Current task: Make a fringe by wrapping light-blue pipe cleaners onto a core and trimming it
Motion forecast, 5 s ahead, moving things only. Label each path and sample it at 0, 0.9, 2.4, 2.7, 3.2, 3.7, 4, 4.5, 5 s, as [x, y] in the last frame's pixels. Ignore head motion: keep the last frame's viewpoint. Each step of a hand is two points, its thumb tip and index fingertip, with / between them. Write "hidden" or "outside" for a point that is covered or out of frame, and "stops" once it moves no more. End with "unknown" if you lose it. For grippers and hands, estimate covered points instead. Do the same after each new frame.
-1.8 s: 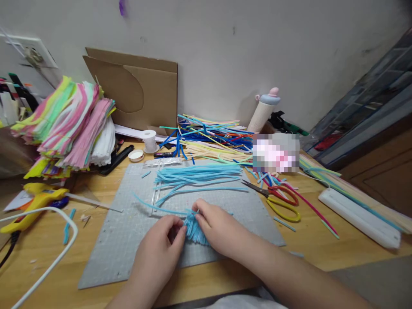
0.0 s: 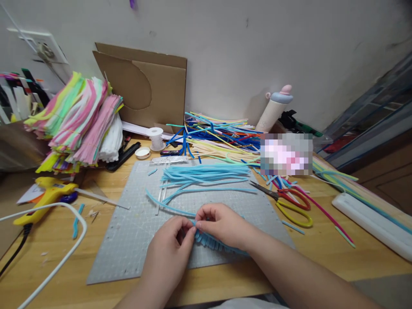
left hand: [194, 227]/[195, 230] [189, 237]/[199, 224] [191, 231]/[195, 227] [191, 230]/[193, 232] [191, 231]/[193, 231] stops

